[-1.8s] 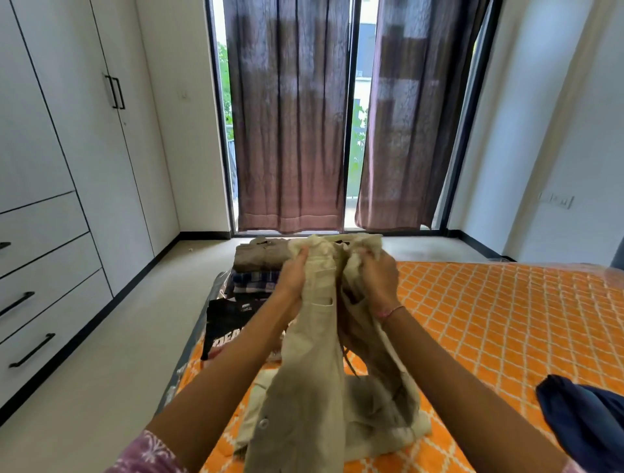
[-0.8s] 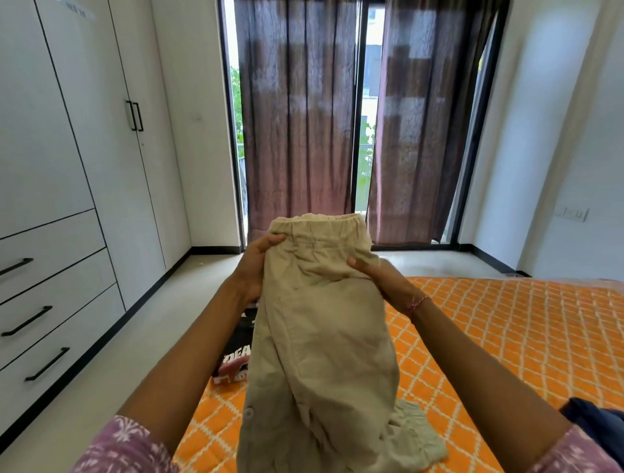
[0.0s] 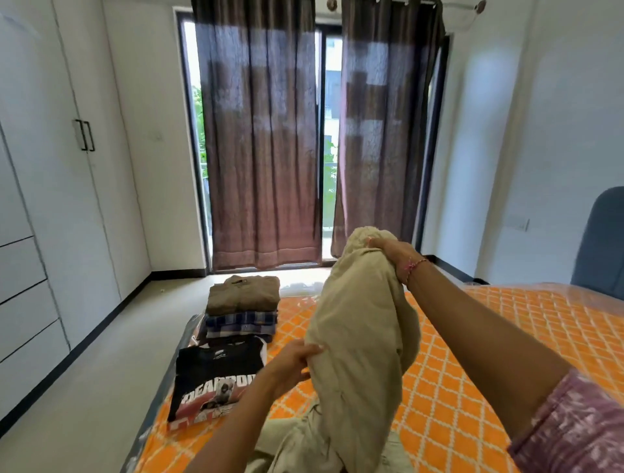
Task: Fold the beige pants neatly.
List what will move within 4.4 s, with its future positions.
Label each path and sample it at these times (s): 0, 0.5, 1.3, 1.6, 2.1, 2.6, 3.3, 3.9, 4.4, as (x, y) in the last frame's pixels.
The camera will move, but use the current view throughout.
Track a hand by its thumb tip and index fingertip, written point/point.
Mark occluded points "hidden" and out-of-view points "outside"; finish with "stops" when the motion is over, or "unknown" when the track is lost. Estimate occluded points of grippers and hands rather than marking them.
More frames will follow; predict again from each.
beige pants: (356, 356) (348, 317) (291, 326) (327, 351) (345, 353) (332, 334) (354, 302) (363, 315) (352, 312)
left hand: (326, 347)/(327, 345) (324, 295)/(329, 287) (264, 225)/(268, 231) (282, 293)/(293, 288) (311, 308)/(314, 300) (292, 250)/(298, 258) (297, 211)/(315, 218) (315, 226)/(335, 236) (305, 209)/(327, 213)
right hand: (359, 237)/(375, 244) (378, 205)/(367, 211) (367, 279)/(338, 278) (359, 261)/(347, 263) (370, 252)/(353, 255) (370, 253)/(363, 259) (393, 203)/(385, 215) (404, 217)/(393, 225) (414, 257)/(402, 241)

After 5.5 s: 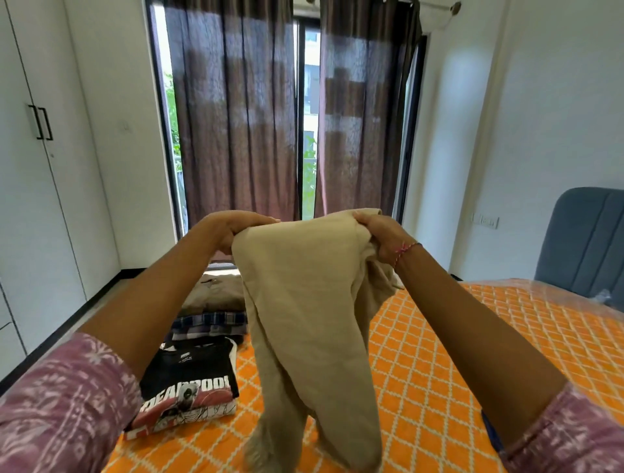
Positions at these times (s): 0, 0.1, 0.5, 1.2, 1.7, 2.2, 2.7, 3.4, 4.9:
beige pants: (310, 327) (316, 326) (322, 321) (320, 342) (324, 343) (318, 347) (321, 325) (302, 333) (299, 324)
left hand: (282, 231)/(275, 249) (285, 222)/(282, 245) (297, 210)/(297, 218) (284, 252)/(290, 263) (282, 240)/(289, 249) (279, 260)/(278, 241) (278, 217)/(280, 203) (249, 212)/(243, 210) (270, 214)/(272, 225)
right hand: (349, 220)/(346, 230) (356, 209)/(355, 219) (385, 205)/(385, 218) (371, 256)/(364, 264) (384, 245)/(381, 249) (360, 253)/(367, 237) (369, 201)/(363, 198) (347, 213)/(349, 219) (349, 223)/(346, 226)

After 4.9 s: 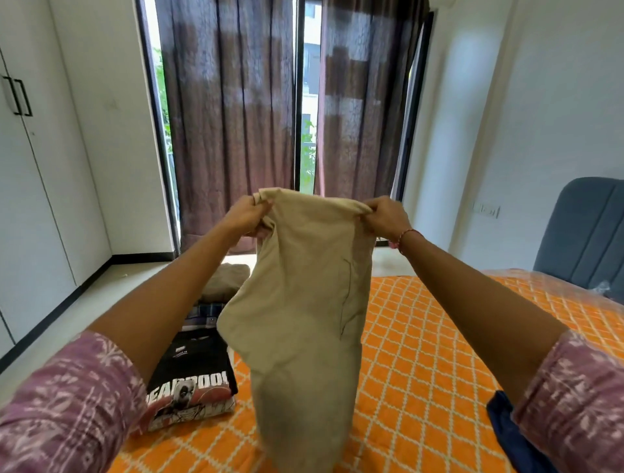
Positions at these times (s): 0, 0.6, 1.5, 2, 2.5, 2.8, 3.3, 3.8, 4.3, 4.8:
beige pants: (304, 322) (315, 385) outside outside outside outside outside (321, 472) outside (337, 471)
left hand: (273, 201)/(275, 214) (254, 467)/(265, 466) (307, 428)/(294, 415) (295, 356)/(291, 352) (293, 383)/(292, 385) (299, 386)/(296, 373) outside/(313, 469) outside outside (317, 397)/(319, 395)
right hand: (360, 213)/(355, 216) outside/(370, 467) (342, 417)/(343, 409) (340, 366)/(338, 366) (338, 390)/(339, 391) (352, 391)/(363, 383) outside/(333, 447) outside outside (402, 449)/(406, 424)

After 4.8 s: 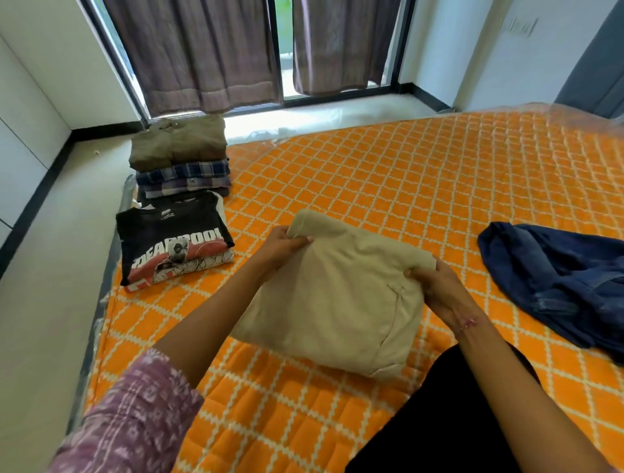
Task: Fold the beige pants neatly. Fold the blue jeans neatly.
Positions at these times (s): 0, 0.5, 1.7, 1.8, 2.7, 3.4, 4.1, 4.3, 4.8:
beige pants: (336, 297) (326, 304) (211, 319) (196, 326) (165, 341) stops
blue jeans: (558, 280) (558, 280) (558, 280) (558, 280) (558, 280) (588, 291) (404, 276) (374, 287) (354, 306)
left hand: (313, 239)/(315, 238) (337, 282)/(336, 260) (143, 338)/(133, 334) (128, 347)/(108, 343) (275, 288)/(256, 258) (444, 299)/(428, 269) (368, 265)/(362, 270) (309, 288)/(311, 289) (313, 338)/(313, 301)
right hand: (398, 275)/(403, 255) (342, 285)/(349, 267) (235, 299)/(239, 296) (222, 304)/(227, 301) (354, 279)/(356, 260) (545, 296)/(565, 278) (372, 272)/(368, 262) (341, 285)/(338, 263) (361, 312)/(376, 274)

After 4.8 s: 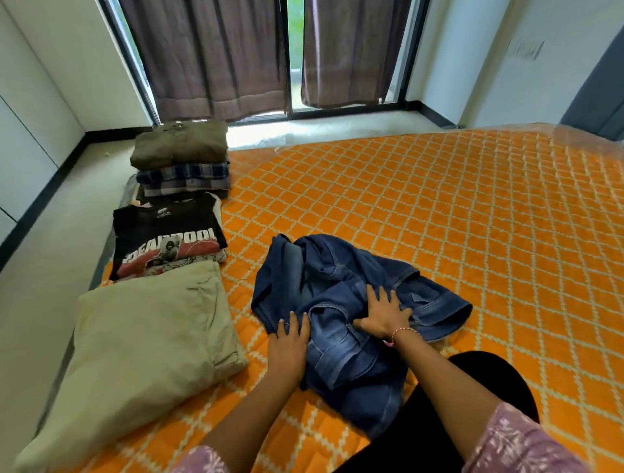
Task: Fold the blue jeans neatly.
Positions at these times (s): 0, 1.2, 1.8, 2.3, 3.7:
blue jeans: (346, 317) (314, 351) (326, 323) (307, 261) (381, 211)
left hand: (299, 345)/(301, 307) (292, 313)/(305, 289) (287, 221)/(299, 206) (385, 252)/(342, 230) (289, 69)/(300, 76)
right hand: (349, 321)/(367, 283) (339, 246)/(337, 258) (341, 188)/(342, 188) (397, 85)/(387, 87) (538, 82)/(525, 97)

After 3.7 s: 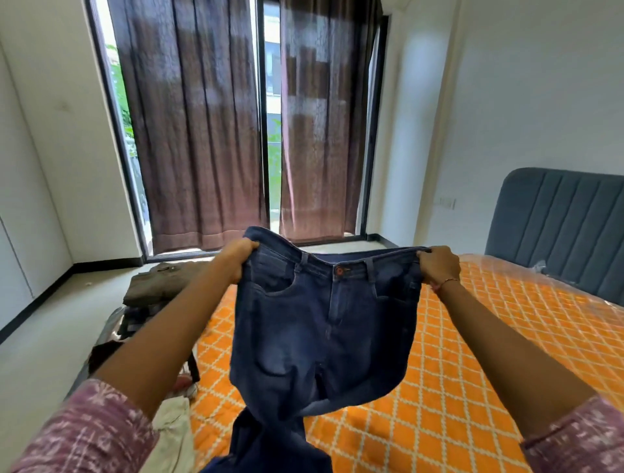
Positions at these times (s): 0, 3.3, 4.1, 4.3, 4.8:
blue jeans: (317, 346) (286, 366) (296, 314) (297, 292) (305, 331)
left hand: (260, 246)/(267, 252) (227, 285)/(236, 288) (269, 218)/(269, 220) (266, 196)/(273, 197) (274, 215)/(273, 225)
right hand: (417, 252)/(413, 260) (320, 318)/(316, 327) (329, 216)/(325, 224) (355, 188)/(342, 196) (328, 215)/(328, 222)

